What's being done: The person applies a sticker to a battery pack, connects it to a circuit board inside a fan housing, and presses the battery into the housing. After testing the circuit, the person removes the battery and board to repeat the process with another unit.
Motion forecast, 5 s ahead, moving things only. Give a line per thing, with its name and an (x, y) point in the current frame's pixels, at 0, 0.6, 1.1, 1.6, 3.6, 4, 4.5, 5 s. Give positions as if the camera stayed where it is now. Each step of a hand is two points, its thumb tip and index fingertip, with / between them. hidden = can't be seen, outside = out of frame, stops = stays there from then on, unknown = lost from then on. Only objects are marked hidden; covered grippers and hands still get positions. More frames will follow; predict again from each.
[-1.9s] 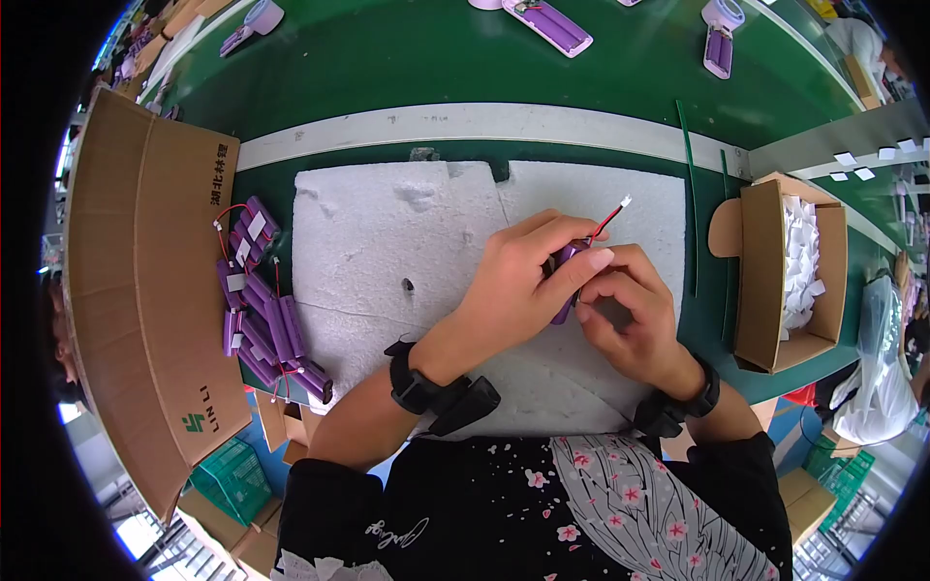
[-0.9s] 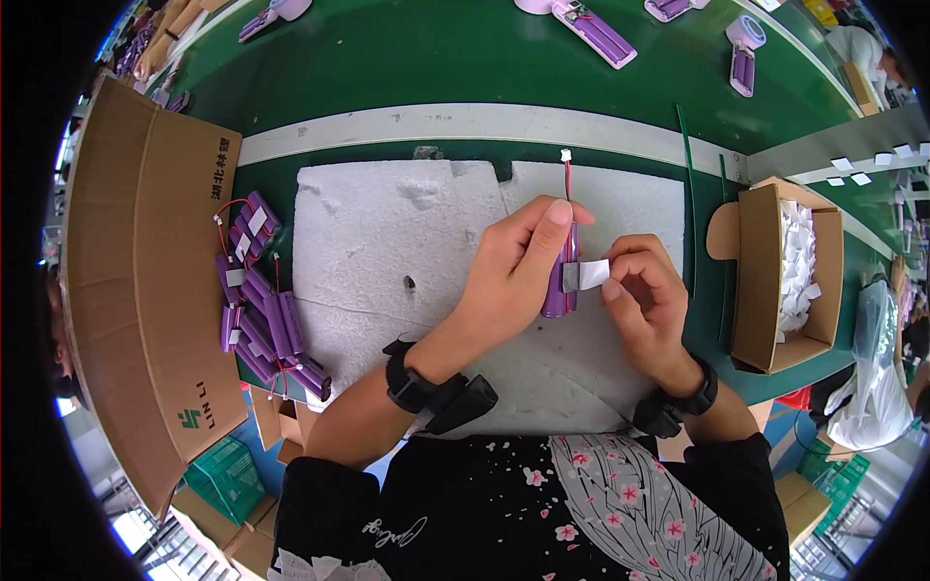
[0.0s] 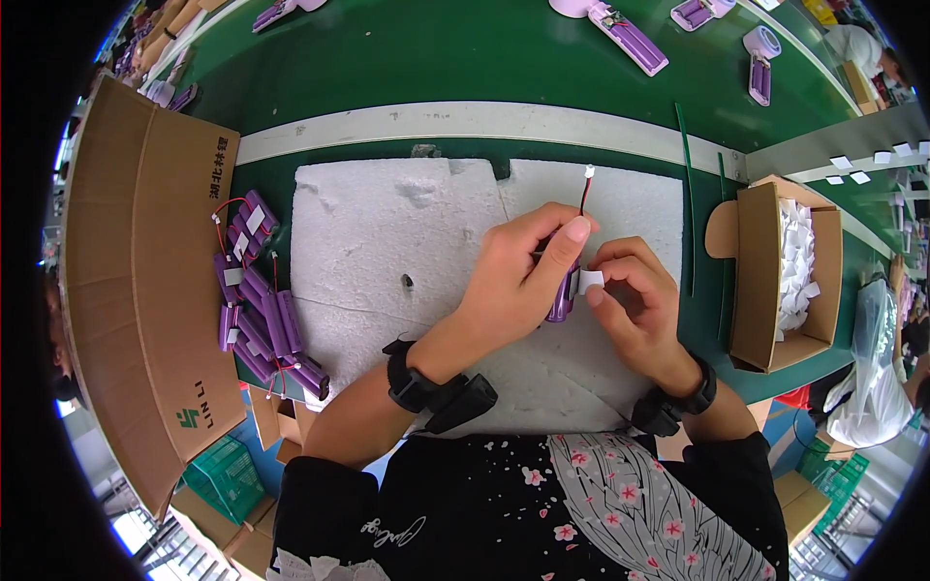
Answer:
right hand: (588, 295)/(595, 282) (587, 295)/(592, 281) (586, 293)/(591, 279) (586, 294)/(591, 280) (591, 289)/(597, 256) stops

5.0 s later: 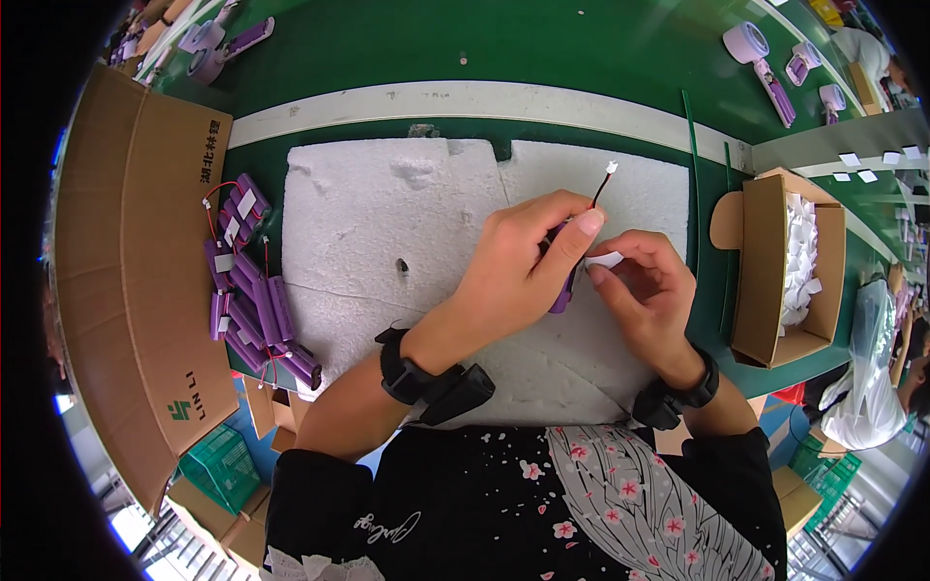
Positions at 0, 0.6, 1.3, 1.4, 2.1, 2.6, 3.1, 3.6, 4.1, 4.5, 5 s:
purple battery pack: (564, 279) (562, 278) (564, 278) (564, 279) (564, 264) (567, 264) (570, 263) (563, 264) (564, 262) (565, 263) (572, 257)
white sticker backing paper: (603, 260) (603, 260) (605, 259) (603, 260) (605, 256) (609, 255) (612, 255) (605, 267) (590, 279) stops
left hand: (588, 213)/(595, 221) (586, 212)/(594, 220) (590, 215)/(598, 220) (589, 213)/(598, 221) (574, 200)/(591, 218) (581, 206)/(592, 216) (587, 211)/(589, 218) (587, 211)/(587, 221) (586, 209)/(591, 215) (585, 208)/(591, 216) (579, 210)/(585, 224)
right hand: (593, 276)/(605, 240) (593, 277)/(603, 242) (593, 274)/(601, 243) (594, 274)/(601, 242) (595, 270)/(603, 239) (597, 268)/(603, 241) (600, 265)/(603, 246) (589, 279)/(596, 263) (578, 287)/(588, 273) stops

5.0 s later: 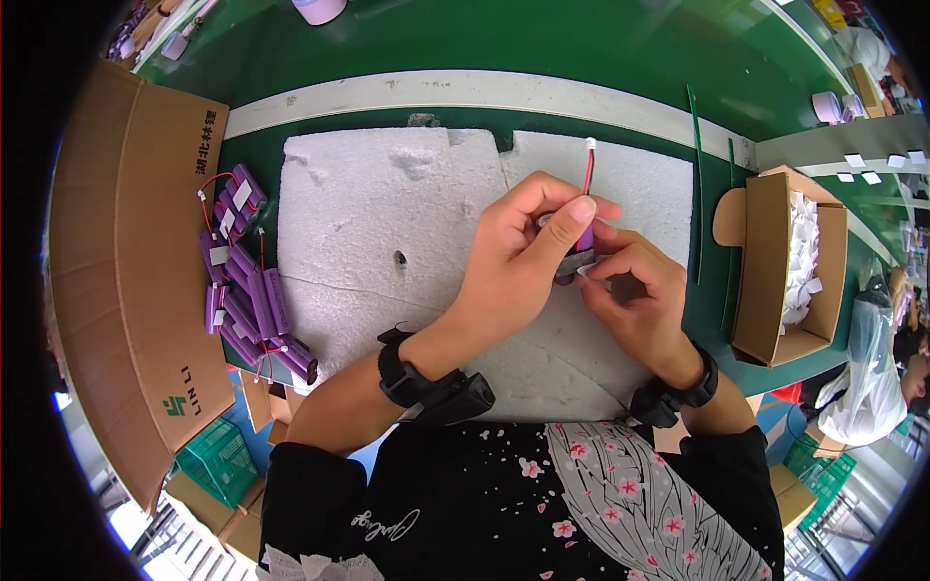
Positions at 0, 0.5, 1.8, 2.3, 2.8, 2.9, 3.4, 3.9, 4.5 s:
purple battery pack: (574, 251) (570, 245) (613, 250) (538, 269) (623, 250) (636, 241) (590, 270) (603, 295) (618, 313)
lilac handheld fan housing: hidden hidden outside outside outside (518, 218) (548, 246) (567, 243) (588, 245)
small green circuit board: hidden hidden hidden hidden (481, 77) (485, 269) (508, 265) (525, 262) (549, 266)
left hand: (583, 204)/(588, 218) (559, 186)/(572, 198) outside outside (350, 92)/(409, 4) (397, 200)/(472, 153) (515, 266)/(522, 235) (539, 279)/(536, 255) (558, 287)/(554, 268)
right hand: (579, 282)/(594, 273) (582, 282)/(594, 272) (573, 255)/(581, 224) (513, 272)/(504, 254) (620, 217)/(617, 217) (624, 206)/(621, 206) (561, 271)/(571, 251) (575, 285)/(586, 267) (578, 291)/(588, 289)

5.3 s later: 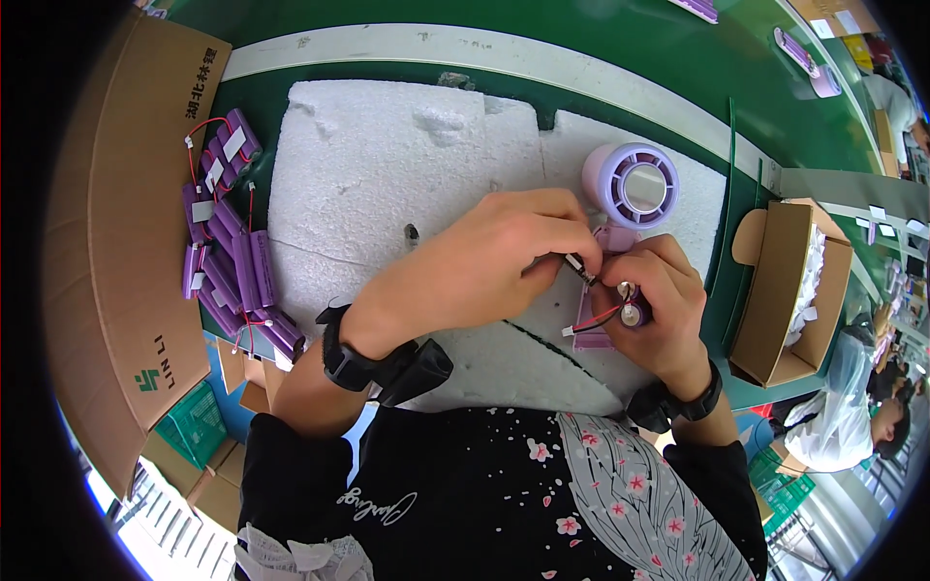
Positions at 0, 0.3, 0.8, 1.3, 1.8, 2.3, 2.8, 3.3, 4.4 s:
purple battery pack: (634, 306) (630, 312) (661, 286) (658, 282) (658, 277) (665, 271) (665, 274) (663, 281) (650, 277)
small green circuit board: (578, 267) (583, 274) (563, 258) (571, 249) (570, 247) (584, 250) (584, 251) (593, 256) (622, 247)
left hand: (560, 267)/(587, 262) (558, 276)/(585, 274) (552, 279)/(579, 265) (582, 273)/(583, 264) (579, 274)/(587, 262) (577, 281)/(600, 249) (573, 279)/(598, 245) (578, 278)/(600, 245) (574, 259)/(607, 238)
right hand: (602, 289)/(609, 278) (605, 288)/(605, 281) (609, 277)/(632, 257) (606, 277)/(621, 266) (601, 272)/(614, 259) (604, 282)/(613, 268) (607, 282)/(616, 268) (608, 284)/(619, 272) (609, 266)/(631, 224)

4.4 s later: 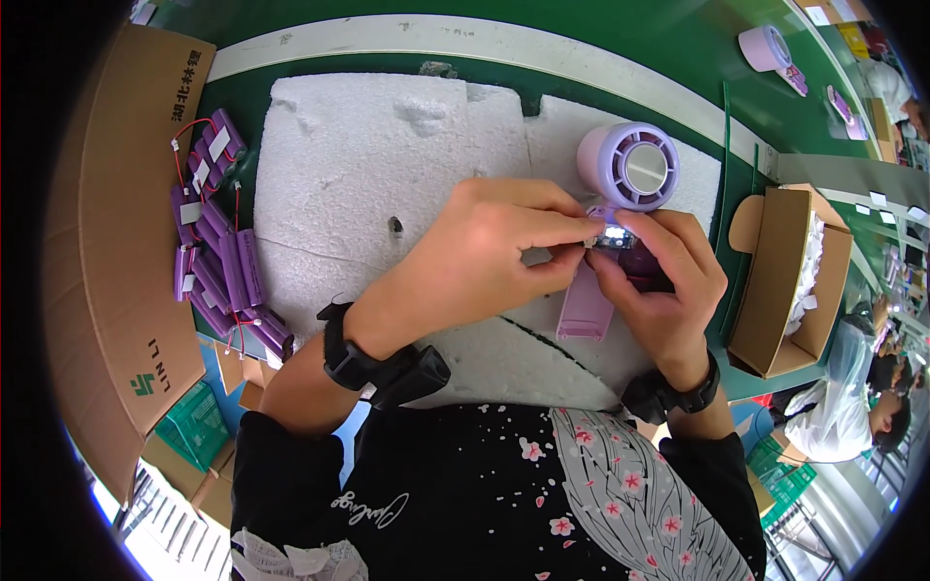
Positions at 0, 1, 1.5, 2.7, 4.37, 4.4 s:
purple battery pack: (642, 267) (658, 261) (666, 272) (658, 278) (642, 302) (634, 310)
lilac handheld fan housing: (612, 225) (612, 222) (613, 228) (611, 227) (579, 193) (577, 196)
small green circuit board: (613, 237) (611, 221) (612, 243) (619, 243) (581, 220) (579, 223)
left hand: (564, 250)/(597, 228) (579, 244)/(606, 209) (579, 256)/(619, 217) (583, 242)/(626, 224) (553, 234)/(590, 205) (554, 234)/(591, 205)
right hand: (601, 257)/(621, 213) (615, 239)/(622, 224) (624, 257)/(632, 241) (616, 255)/(632, 237) (645, 372)/(615, 246) (636, 375)/(609, 252)

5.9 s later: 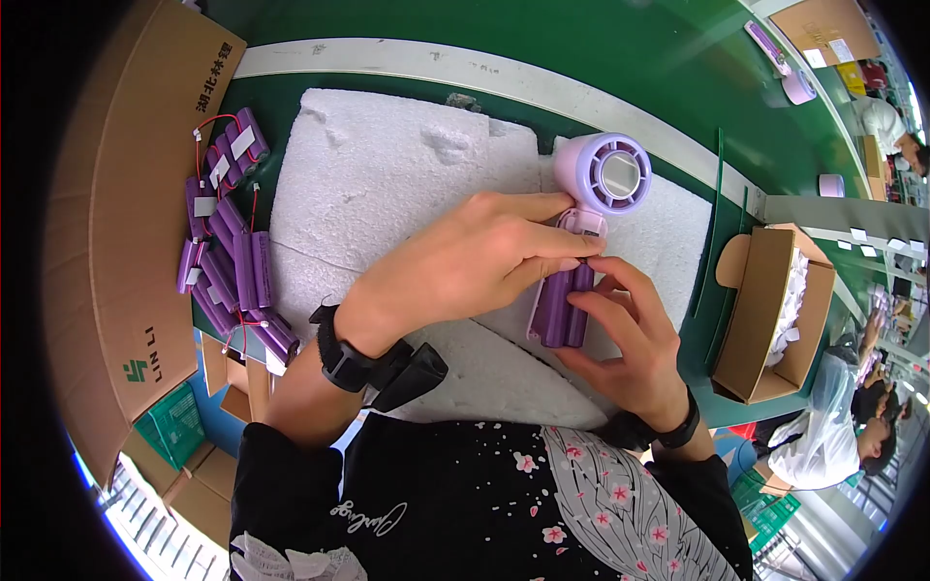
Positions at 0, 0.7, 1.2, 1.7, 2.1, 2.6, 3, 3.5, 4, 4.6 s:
purple battery pack: (564, 304) (570, 309) (574, 311) (577, 307) (561, 301) (561, 301) (566, 297) (563, 295) (545, 298) (649, 29)
lilac handheld fan housing: (583, 229) (583, 230) (586, 231) (588, 231) (584, 229) (585, 228) (589, 228) (586, 231) (571, 235) (666, 12)
small green circuit board: (584, 253) (586, 256) (589, 258) (587, 255) (577, 256) (578, 255) (583, 249) (582, 250) (567, 253) (667, 9)
left hand: (558, 265)/(593, 241) (557, 268)/(594, 242) (568, 269)/(596, 245) (572, 284)/(601, 248) (562, 298)/(597, 244) (549, 303)/(599, 242) (550, 301)/(601, 240) (557, 291)/(598, 237) (546, 293)/(587, 241) (531, 217)/(544, 192)
right hand: (563, 345)/(574, 300) (565, 351)/(595, 325) (561, 347)/(608, 326) (563, 348)/(612, 318) (556, 345)/(583, 312) (560, 339)/(590, 311) (557, 335)/(593, 295) (556, 343)/(585, 260) (543, 337)/(562, 274) (710, 31)/(751, 14)

